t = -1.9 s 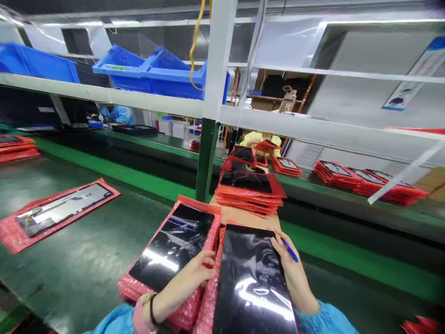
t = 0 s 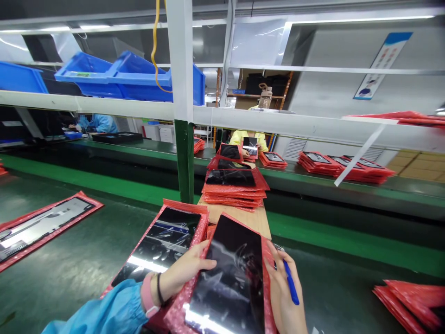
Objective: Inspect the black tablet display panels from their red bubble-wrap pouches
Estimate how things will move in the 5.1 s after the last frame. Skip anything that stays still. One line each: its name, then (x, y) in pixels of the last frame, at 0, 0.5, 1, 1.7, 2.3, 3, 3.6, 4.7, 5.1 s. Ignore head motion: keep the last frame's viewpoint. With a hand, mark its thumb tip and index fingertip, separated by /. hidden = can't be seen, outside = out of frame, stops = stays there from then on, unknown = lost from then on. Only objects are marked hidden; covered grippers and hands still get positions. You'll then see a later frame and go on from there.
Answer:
black tablet display panel: (229, 276) (151, 256) (154, 254) (160, 256) (159, 252) (157, 246) stops
red bubble-wrap pouch: (225, 278) (149, 262) (153, 261) (160, 261) (158, 257) (156, 250) stops
black tablet display panel: hidden (237, 288) (237, 288) (237, 288) (237, 288) (235, 297) (241, 292) (244, 249) (241, 247)
blue pen: (291, 282) (308, 275) (297, 275) (296, 279) (297, 305) (289, 320) (295, 302) (344, 283) (332, 283)
left hand: (221, 267)/(225, 246) (143, 246)/(149, 231) (158, 230)/(155, 221) (166, 225)/(166, 217) unknown
right hand: (274, 262)/(280, 254) (293, 261)/(298, 255) (287, 265)/(287, 255) (285, 267)/(285, 255) (284, 279)/(264, 273) (255, 303)/(273, 324) (263, 284)/(275, 309) (297, 246)/(284, 219) (280, 248)/(280, 226)

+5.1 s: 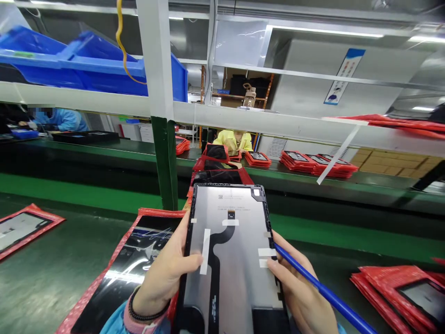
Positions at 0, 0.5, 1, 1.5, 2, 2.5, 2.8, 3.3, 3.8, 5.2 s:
black tablet display panel: (231, 260) (230, 259) (223, 258) (240, 245) (237, 242) (251, 239) (262, 238) (263, 243) (210, 218) (198, 260)
blue pen: (325, 290) (308, 281) (302, 278) (319, 273) (319, 287) (325, 304) (337, 306) (346, 307) (275, 290) (297, 312)
left hand: (212, 254)/(200, 204) (209, 251)/(202, 202) (204, 238)/(200, 200) (213, 256)/(236, 248) (237, 308)/(247, 296) (216, 266)/(223, 273) (203, 239)/(200, 220) (197, 221)/(195, 223) (163, 214)/(161, 213) (141, 214)/(141, 218)
right hand: (272, 256)/(270, 230) (261, 249)/(260, 225) (260, 250)/(260, 221) (294, 241)/(268, 226) (275, 258)/(272, 247) (285, 272)/(277, 230) (299, 272)/(290, 231) (303, 283)/(300, 258) (237, 275)/(241, 226) (251, 292)/(248, 267)

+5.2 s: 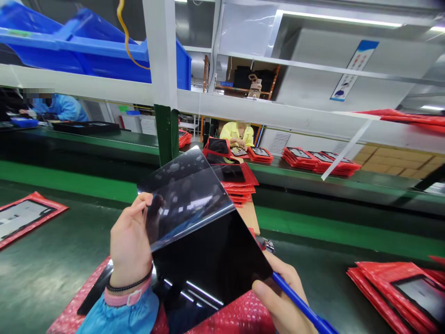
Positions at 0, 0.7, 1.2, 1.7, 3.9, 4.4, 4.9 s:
black tablet display panel: (202, 250) (204, 255) (213, 258) (220, 260) (264, 273) (269, 269) (262, 260)
blue pen: (300, 302) (308, 304) (301, 299) (290, 296) hidden (346, 272) (323, 254)
left hand: (145, 204)/(145, 207) (159, 209)/(158, 217) (173, 216)/(183, 225) (176, 221)/(187, 238) unknown
right hand: (255, 282)/(251, 258) (261, 275)/(250, 262) (254, 276)/(244, 260) (251, 298)/(260, 228) (303, 288)/(300, 299) (313, 265)/(343, 269) (292, 246)/(312, 238)

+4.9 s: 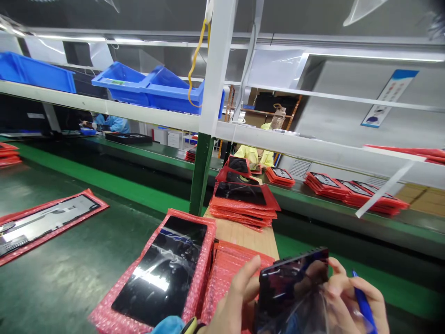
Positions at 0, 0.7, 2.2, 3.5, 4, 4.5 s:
black tablet display panel: (293, 295) (281, 295) (281, 306) (277, 301) (313, 313) (314, 320)
blue pen: (364, 304) (354, 299) (365, 314) (368, 317) outside outside
left hand: outside/(249, 260) outside/(248, 251) (246, 249)/(243, 219) (243, 242)/(249, 234) (254, 292)/(288, 296) (255, 294)/(299, 306)
right hand: (326, 287)/(349, 283) (322, 285)/(337, 279) (313, 262)/(321, 261) (321, 269)/(333, 262) unknown

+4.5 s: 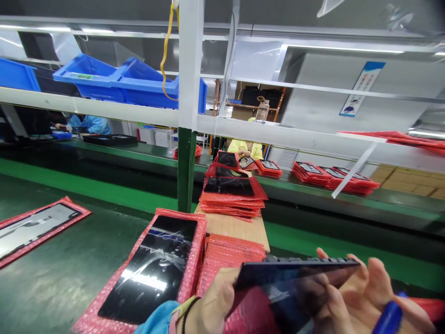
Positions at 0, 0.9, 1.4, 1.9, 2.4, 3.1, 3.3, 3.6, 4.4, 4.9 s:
black tablet display panel: (289, 292) (234, 310) (230, 310) (220, 301) (147, 284) (155, 266) (159, 266) (146, 263) stops
red bubble-wrap pouch: (228, 264) (228, 264) (231, 311) (223, 301) (150, 285) (155, 274) (158, 275) (144, 267) stops
black tablet display panel: hidden hidden hidden (234, 311) (234, 311) (234, 311) (234, 311) (234, 311) (238, 314) (236, 290)
blue pen: (389, 317) (273, 275) (283, 303) (320, 303) (304, 309) (335, 323) (311, 329) outside (300, 329) outside
left hand: (233, 277)/(277, 282) (200, 300)/(199, 268) (202, 303)/(202, 289) (207, 275)/(206, 253) (146, 251)/(146, 233) (151, 234)/(145, 228) (162, 247)/(159, 231) (197, 297)/(200, 273) (222, 284)/(222, 271) (225, 259)/(223, 237)
right hand: (324, 279)/(382, 289) (256, 260)/(260, 247) (260, 275)/(264, 263) (292, 263)/(281, 260) (289, 275)/(280, 266) (306, 285)/(285, 270) (280, 296)/(274, 308) (251, 324)/outside (260, 315)/outside (302, 277)/(287, 268)

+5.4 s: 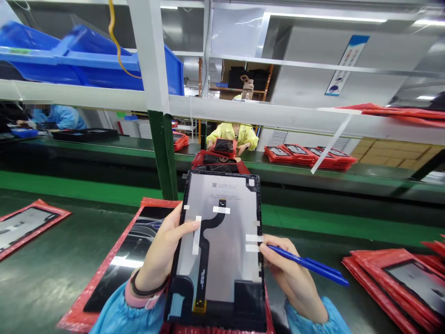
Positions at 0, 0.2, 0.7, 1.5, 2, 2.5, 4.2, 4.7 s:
black tablet display panel: (219, 249) (213, 240) (205, 234) (209, 239) (205, 237) (204, 237) (230, 226) (242, 226)
blue pen: (307, 264) (296, 268) (271, 266) (297, 257) (283, 263) hidden (287, 261) hidden
left hand: (203, 219)/(201, 198) (196, 216)/(191, 194) (191, 214)/(186, 192) (192, 216)/(190, 195) (190, 211)/(188, 195) (189, 210)/(188, 195) (229, 286)/(262, 290) (201, 222)/(207, 230)
right hand: (262, 244)/(259, 243) (250, 234)/(249, 245) (237, 227)/(244, 244) (247, 226)/(249, 244) (237, 249)/(232, 238) unknown

